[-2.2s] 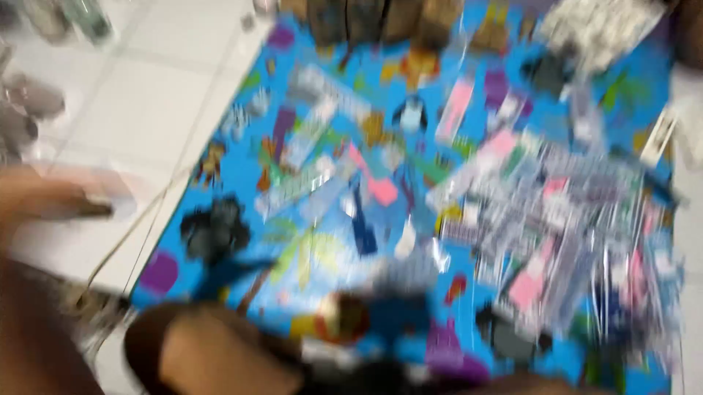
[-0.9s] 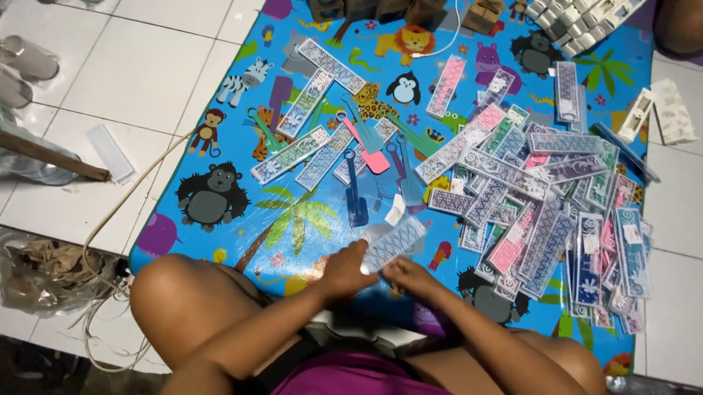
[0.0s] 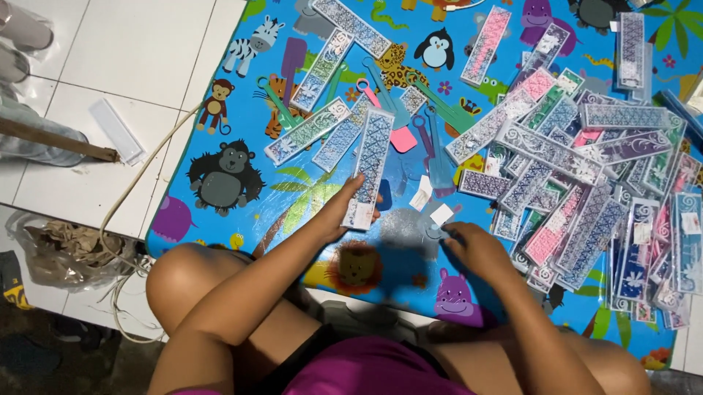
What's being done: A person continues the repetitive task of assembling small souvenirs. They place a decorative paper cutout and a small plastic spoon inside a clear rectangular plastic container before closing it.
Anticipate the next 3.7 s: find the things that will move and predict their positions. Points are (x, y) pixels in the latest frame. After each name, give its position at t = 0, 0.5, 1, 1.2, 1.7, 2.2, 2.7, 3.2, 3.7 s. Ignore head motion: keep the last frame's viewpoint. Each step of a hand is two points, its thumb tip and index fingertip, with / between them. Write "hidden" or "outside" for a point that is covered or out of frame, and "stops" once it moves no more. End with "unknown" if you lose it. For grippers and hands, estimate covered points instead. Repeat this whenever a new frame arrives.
clear case with blue lattice cutout: (369, 170) (405, 218) (410, 227) (411, 226) stops
left hand: (365, 180)/(370, 178) (391, 235)/(384, 224) (383, 245)/(382, 243) (384, 244)/(383, 245) (381, 246)/(385, 244) (385, 242)/(389, 236) stops
right hand: (444, 241)/(443, 227) (426, 239)/(432, 246) (425, 242)/(433, 246) (427, 238)/(433, 244) (420, 236)/(428, 241) (424, 231)/(429, 240) (421, 233)/(430, 241) stops

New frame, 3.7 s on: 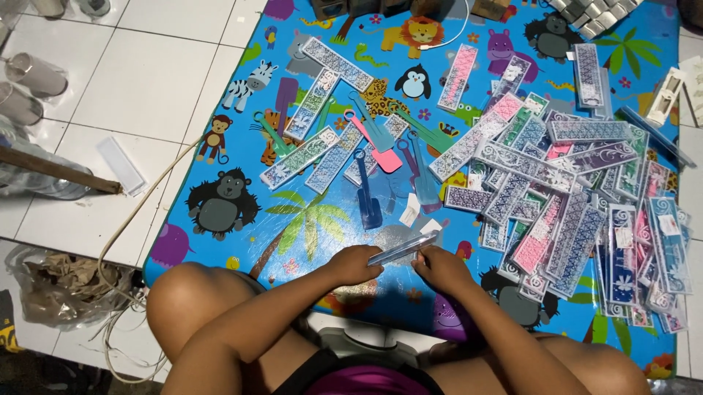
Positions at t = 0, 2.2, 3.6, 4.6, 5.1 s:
clear case with blue lattice cutout: (403, 248) (344, 174) (387, 224) (397, 236) (401, 232)
left hand: (381, 269)/(380, 263) (339, 178)/(347, 187) (379, 235)/(374, 225) (391, 247)/(396, 224) (390, 237)/(390, 206)
right hand: (414, 263)/(422, 268) (542, 328)/(539, 315) (414, 239)/(434, 203) (411, 231)/(420, 209) (408, 231)/(416, 211)

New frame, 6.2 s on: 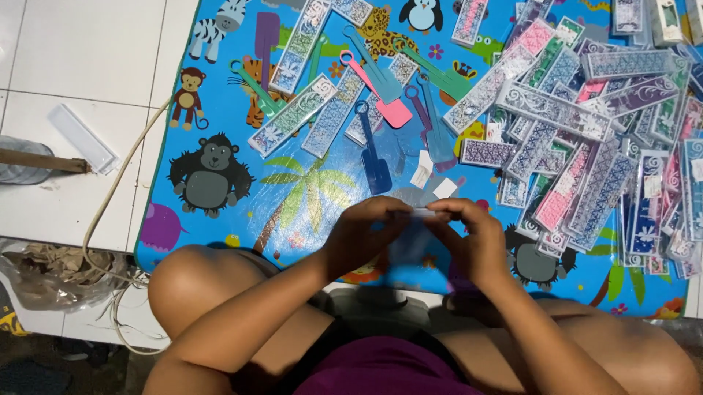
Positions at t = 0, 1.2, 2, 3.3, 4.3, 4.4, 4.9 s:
clear case with blue lattice cutout: (415, 233) (417, 205) (416, 196) (416, 199) (422, 202) (423, 201) (451, 166)
left hand: (407, 222)/(412, 210) (405, 214)/(421, 206) (406, 200)/(415, 187) (404, 199)/(413, 193) (405, 202)/(416, 196) (405, 202)/(416, 196) (383, 183)/(389, 155)
right hand: (428, 220)/(430, 207) (435, 204)/(436, 194) (431, 193)/(427, 184) (429, 196)/(428, 189) (443, 190)/(438, 184) (438, 195)/(435, 184) (493, 161)/(495, 164)

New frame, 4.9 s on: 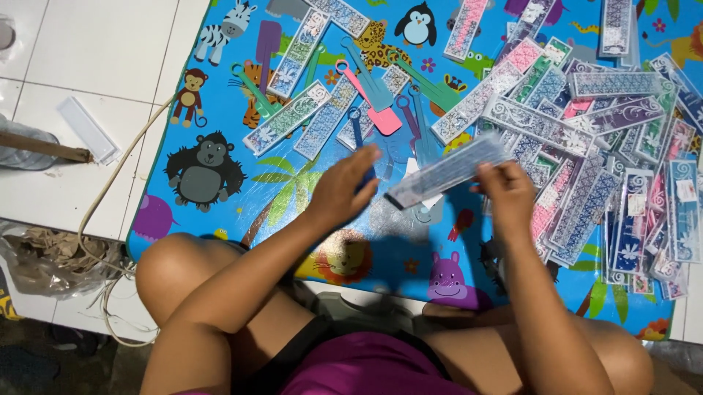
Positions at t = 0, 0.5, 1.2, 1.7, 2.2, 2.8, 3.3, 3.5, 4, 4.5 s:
clear case with blue lattice cutout: (446, 172) (543, 146) stops
clear case with green floral cutout: (287, 117) (287, 117) (287, 117) (287, 117) (293, 120) (392, 178) (368, 201) (363, 224) (373, 231) (346, 199)
left hand: (376, 183)/(383, 156) (345, 161)/(339, 137) (348, 195)/(348, 177) (311, 158)/(291, 130) (281, 156)/(257, 138) (398, 225)/(380, 213) (401, 233)/(406, 208) (390, 232)/(393, 209) (395, 223)/(388, 211) (394, 209)/(386, 173)
right hand: (484, 167)/(485, 170) (394, 241)/(401, 241) (380, 250)/(381, 249) (378, 250)/(380, 248) (379, 249)/(380, 245) (378, 240)/(397, 209) (395, 225)/(398, 208) (403, 226)/(404, 203) (412, 215)/(411, 203) (410, 212)/(407, 197)

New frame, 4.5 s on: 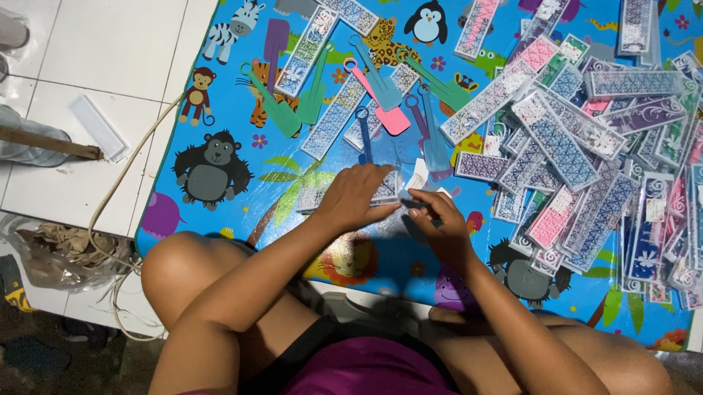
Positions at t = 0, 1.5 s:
clear case with green floral cutout: (349, 193) (366, 250)
left hand: (398, 204)/(391, 168) (399, 197)/(411, 232)
right hand: (414, 208)/(412, 193) (411, 216)/(412, 214)

